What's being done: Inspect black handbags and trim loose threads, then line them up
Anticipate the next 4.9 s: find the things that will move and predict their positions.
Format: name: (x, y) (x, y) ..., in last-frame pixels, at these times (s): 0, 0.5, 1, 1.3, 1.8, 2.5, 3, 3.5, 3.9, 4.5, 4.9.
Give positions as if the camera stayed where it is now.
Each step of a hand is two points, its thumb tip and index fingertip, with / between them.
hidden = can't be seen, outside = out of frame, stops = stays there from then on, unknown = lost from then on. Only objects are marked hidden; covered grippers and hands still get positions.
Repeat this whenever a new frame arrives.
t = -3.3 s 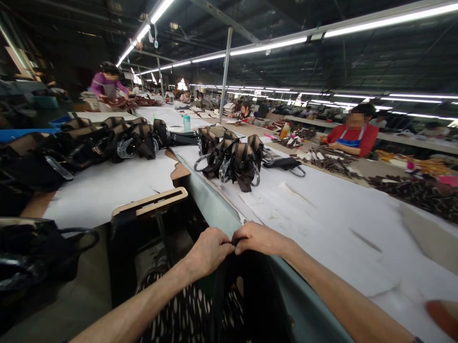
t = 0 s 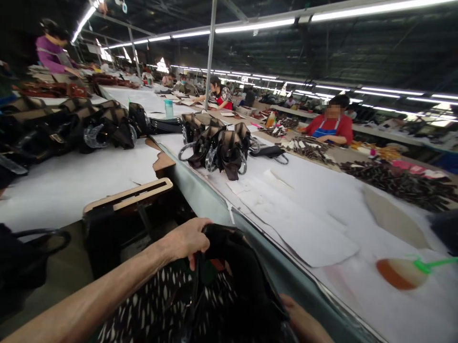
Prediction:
black handbag: (240, 286) (235, 275) (241, 263) (244, 257) (251, 260) (251, 275) (251, 279) (253, 280) (251, 279) (249, 280) (246, 281)
left hand: (203, 249)/(218, 236) (205, 236)/(216, 222) (193, 267)/(200, 236) (194, 245)/(205, 213) (215, 261)/(229, 236) (219, 254)/(226, 249) (221, 248)/(214, 251) (219, 245)/(223, 249) (219, 243)/(221, 249) (223, 254)/(236, 259) (230, 263)/(240, 265)

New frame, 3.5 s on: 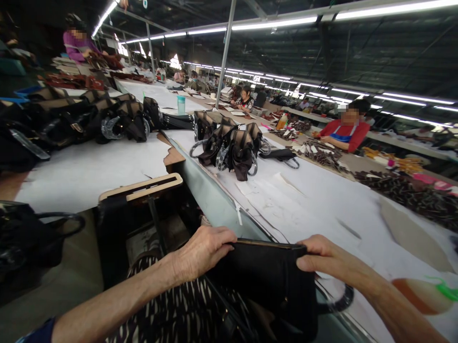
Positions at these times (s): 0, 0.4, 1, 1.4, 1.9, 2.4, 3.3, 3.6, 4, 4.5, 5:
black handbag: (265, 286) (263, 284) (260, 285) (257, 285) (258, 290) (257, 291) (244, 299) (249, 290) (272, 270) (266, 266) (264, 280)
left hand: (230, 246)/(234, 251) (230, 244)/(232, 250) (234, 255)/(247, 262) (241, 265)/(251, 269) (241, 268)/(252, 271) (239, 268)/(250, 268) (233, 256)/(235, 249) (216, 258)/(221, 248) (233, 246)/(234, 231) (228, 237)/(242, 232) (232, 237)/(241, 234)
right hand: (297, 264)/(304, 275) (296, 265)/(303, 274) (295, 269)/(293, 276) (289, 262)/(277, 251) (281, 255)/(276, 260) (277, 251)/(274, 258) (239, 253)/(245, 263) (243, 246)/(250, 256) (268, 233)/(276, 244) (274, 230)/(283, 241) (272, 240)/(278, 253)

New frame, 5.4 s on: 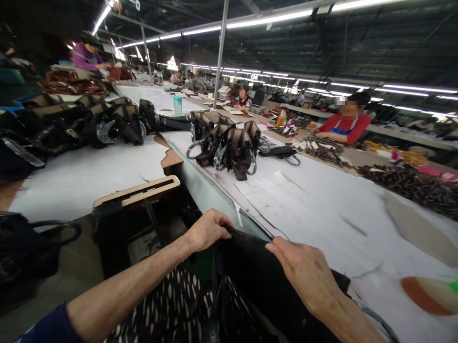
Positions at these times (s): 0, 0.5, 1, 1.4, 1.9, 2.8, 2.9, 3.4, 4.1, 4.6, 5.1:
black handbag: (261, 284) (270, 299) (266, 303) (266, 305) (264, 306) (269, 292) (266, 290) (246, 296) (254, 298) (256, 304) (256, 309)
left hand: (231, 238)/(237, 235) (239, 243)/(245, 242) (244, 246)/(250, 245) (244, 245)/(249, 245) (248, 247)/(253, 248) (231, 278)/(226, 240) (222, 274)/(226, 250) (205, 271)/(219, 252) (217, 256)/(236, 243) (247, 250)/(249, 254) (251, 249)/(252, 258)
right hand: (271, 243)/(280, 261) (266, 251)/(264, 246) (263, 246)/(267, 262) (255, 250)/(257, 250) (256, 243)/(259, 255) (248, 227)/(254, 236) (249, 227)/(255, 236) (259, 248)/(272, 252) (261, 250)/(268, 257) (262, 253)/(268, 261) (264, 253)/(267, 261)

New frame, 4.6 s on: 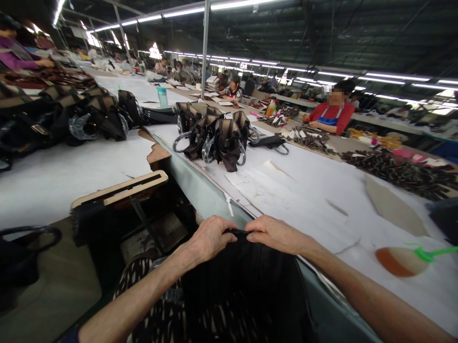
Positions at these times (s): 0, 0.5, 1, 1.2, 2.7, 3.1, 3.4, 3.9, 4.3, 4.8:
black handbag: (245, 288) (245, 292) (244, 293) (247, 288) (242, 291) (243, 288) (240, 286) (247, 260) (248, 275) (249, 289)
left hand: (236, 239)/(238, 242) (240, 237)/(241, 245) (235, 240)/(240, 240) (216, 255)/(224, 233) (216, 241)/(216, 256) (217, 241)/(215, 257) (217, 232)/(219, 244) (216, 220)/(221, 212) (219, 229)/(221, 237) (221, 236)/(223, 247)
right hand: (251, 239)/(257, 246) (253, 239)/(256, 247) (245, 240)/(254, 244) (249, 235)/(262, 239) (240, 238)/(243, 244) (238, 236)/(246, 244) (227, 241)/(239, 242) (240, 218)/(249, 220) (243, 235)/(256, 237) (240, 244)/(255, 245)

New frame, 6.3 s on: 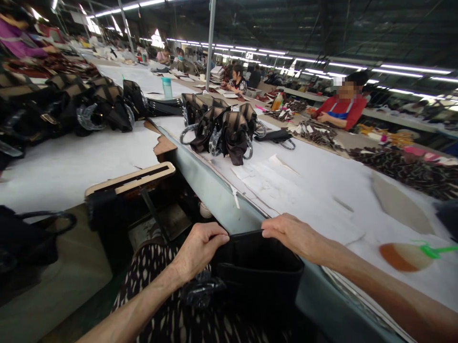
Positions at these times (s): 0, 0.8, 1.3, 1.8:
black handbag: (254, 284) (262, 287) (258, 271) (236, 253)
left hand: (227, 236)/(230, 247) (233, 243)/(233, 257) (231, 245)/(233, 240) (226, 212)/(223, 222)
right hand: (264, 230)/(279, 242) (283, 255)/(297, 263) (283, 232)/(299, 243) (251, 232)/(247, 214)

